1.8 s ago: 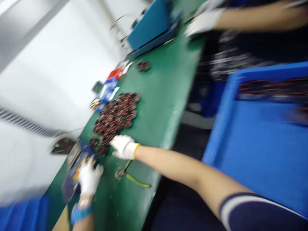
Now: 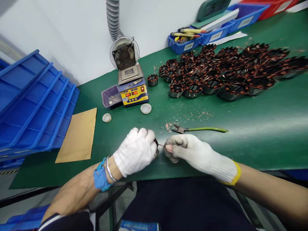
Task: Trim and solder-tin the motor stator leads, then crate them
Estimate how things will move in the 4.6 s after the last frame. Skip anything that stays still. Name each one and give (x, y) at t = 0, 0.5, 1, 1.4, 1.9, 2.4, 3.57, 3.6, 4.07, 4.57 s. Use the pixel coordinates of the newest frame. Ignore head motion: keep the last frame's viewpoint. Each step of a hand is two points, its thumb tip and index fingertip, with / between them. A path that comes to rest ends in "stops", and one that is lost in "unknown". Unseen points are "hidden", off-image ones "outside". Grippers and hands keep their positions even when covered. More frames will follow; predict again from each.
copper-wound motor stator: (154, 145) (152, 150) (151, 162) (155, 154) (147, 147) (150, 143) (148, 146) (151, 145) (149, 148) (144, 148)
left hand: (156, 146)/(148, 147) (155, 152)/(147, 154) (163, 181)/(146, 172) (161, 157)/(148, 154) (131, 140)/(130, 135) (156, 152)/(151, 133) (152, 153)/(144, 136) (149, 151)/(142, 136) (118, 131)/(141, 138) (124, 132)/(144, 140)
right hand: (159, 146)/(170, 154) (167, 152)/(163, 153) (173, 169)/(168, 167) (173, 152)/(171, 153) (162, 151)/(159, 146) (158, 143)/(158, 141) (159, 133)/(159, 137) (159, 132)/(159, 136) (154, 135)/(149, 142) (146, 138)/(142, 144)

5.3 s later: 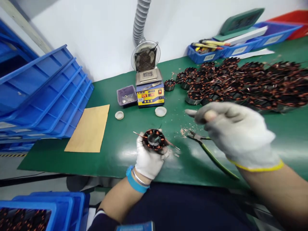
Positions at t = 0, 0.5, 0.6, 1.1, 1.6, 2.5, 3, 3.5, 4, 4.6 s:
copper-wound motor stator: (154, 141) (153, 141) (152, 141) (154, 143) (153, 143) (162, 153) (158, 148) (160, 153) (154, 148) (161, 157)
left hand: (143, 128)/(159, 132) (143, 130)/(159, 134) (142, 130)/(157, 133) (141, 138)/(151, 134) (140, 137)/(155, 134) (136, 130)/(142, 141) (145, 130)/(160, 138) (149, 133)/(162, 140) (143, 134)/(153, 138) (154, 142)/(164, 148)
right hand: (192, 119)/(193, 124) (178, 133)/(181, 140) (180, 136)/(182, 140) (177, 159)/(172, 159) (172, 138)/(168, 142) (167, 144)/(170, 153) (163, 138)/(163, 146) (168, 125)/(175, 128) (163, 137)/(163, 141) (170, 141)/(173, 144)

